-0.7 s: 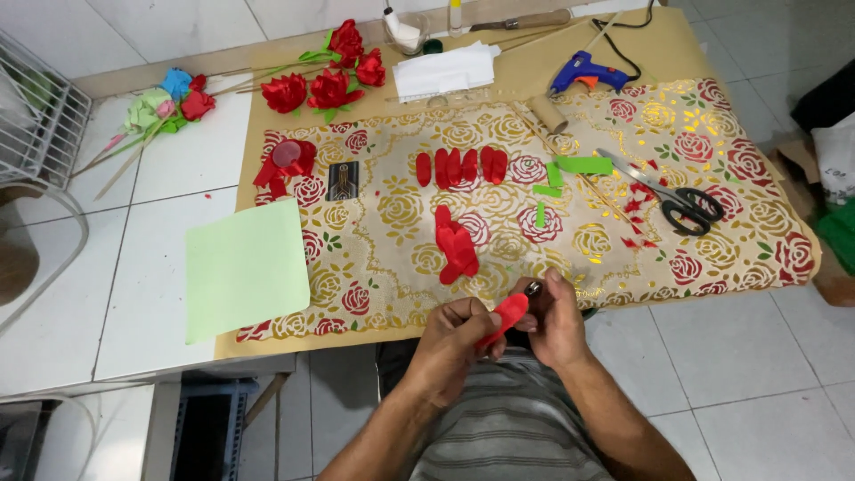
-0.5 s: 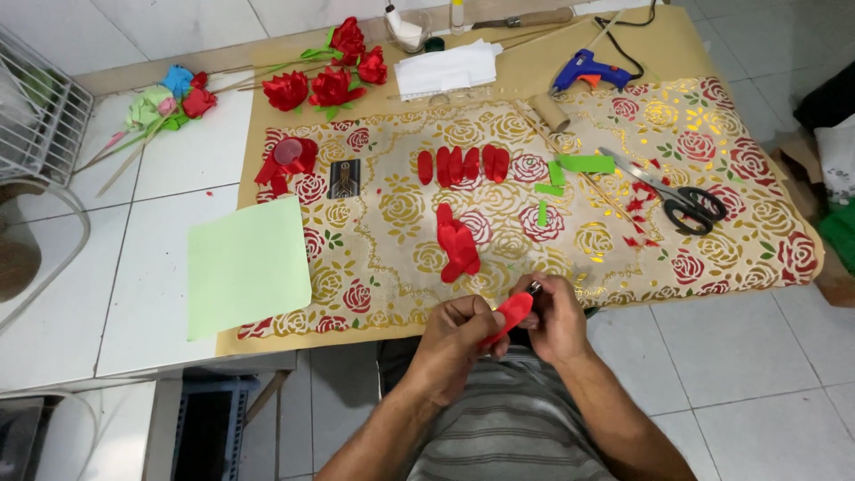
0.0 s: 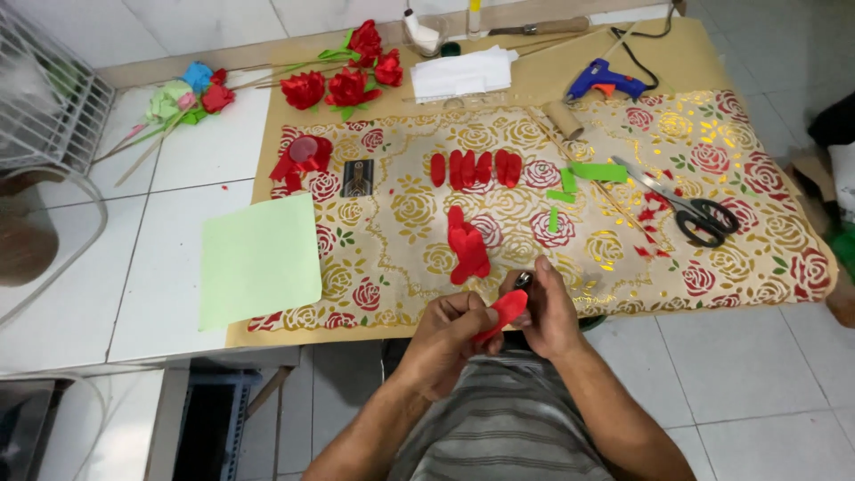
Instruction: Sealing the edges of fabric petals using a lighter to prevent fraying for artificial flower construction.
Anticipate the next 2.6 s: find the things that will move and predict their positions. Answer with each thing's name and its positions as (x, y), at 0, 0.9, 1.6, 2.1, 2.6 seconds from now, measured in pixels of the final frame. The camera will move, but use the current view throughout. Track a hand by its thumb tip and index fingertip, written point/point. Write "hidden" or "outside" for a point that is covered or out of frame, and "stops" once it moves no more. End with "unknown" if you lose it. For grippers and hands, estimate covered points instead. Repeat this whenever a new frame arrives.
red fabric petal: (505, 313) (438, 307) (435, 290) (436, 287) (460, 306)
dark lighter with metal top: (522, 283) (468, 270) hidden hidden (510, 279)
left hand: (498, 313)/(476, 331) (432, 309)/(415, 333) (427, 293)/(421, 314) (429, 293)/(423, 315) (453, 307)/(434, 327)
right hand: (542, 259)/(514, 304) (477, 251)/(461, 289) (570, 380)/(550, 402) (540, 415)/(521, 422) (524, 256)/(495, 295)

